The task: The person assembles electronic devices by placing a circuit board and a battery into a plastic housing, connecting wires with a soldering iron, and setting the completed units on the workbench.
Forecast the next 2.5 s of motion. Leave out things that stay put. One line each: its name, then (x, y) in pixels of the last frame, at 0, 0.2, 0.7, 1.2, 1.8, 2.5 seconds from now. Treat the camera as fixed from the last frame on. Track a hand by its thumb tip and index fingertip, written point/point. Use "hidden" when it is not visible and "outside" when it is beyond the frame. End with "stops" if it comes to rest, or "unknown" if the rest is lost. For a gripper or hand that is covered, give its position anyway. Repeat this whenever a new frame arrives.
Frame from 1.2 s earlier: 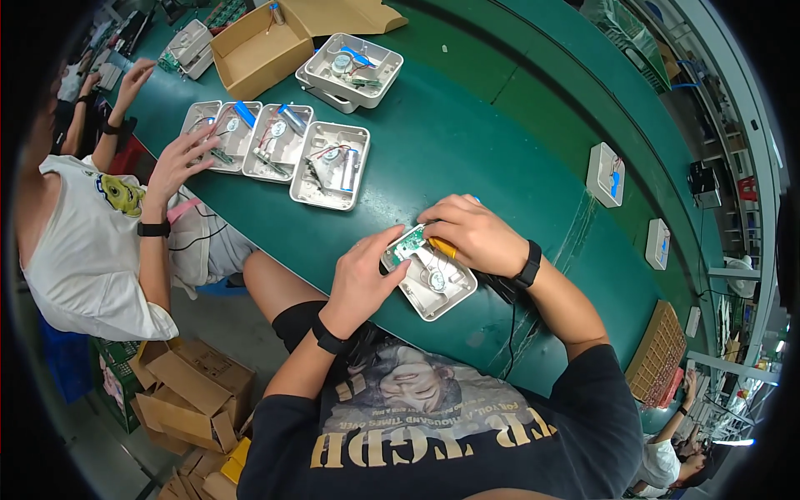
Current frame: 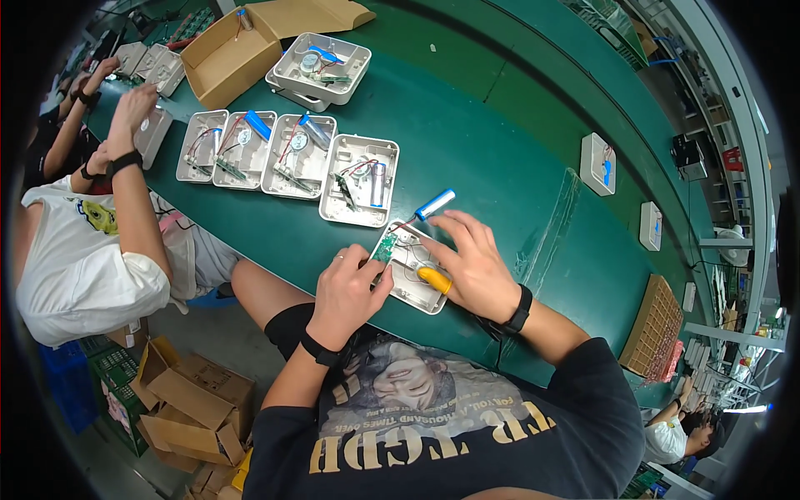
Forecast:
blue cylindrical battery: (435, 204) (435, 204) (435, 204) (425, 214) (417, 253) (431, 270)
yellow-handled soldering iron: (435, 280) (432, 278) (436, 284) (441, 228) (432, 265) (434, 261)
right hand: (429, 268)/(427, 245) (425, 277)/(421, 254) (429, 280)/(422, 257) (436, 224)/(426, 208) (431, 261)/(418, 240) (422, 261)/(412, 246)

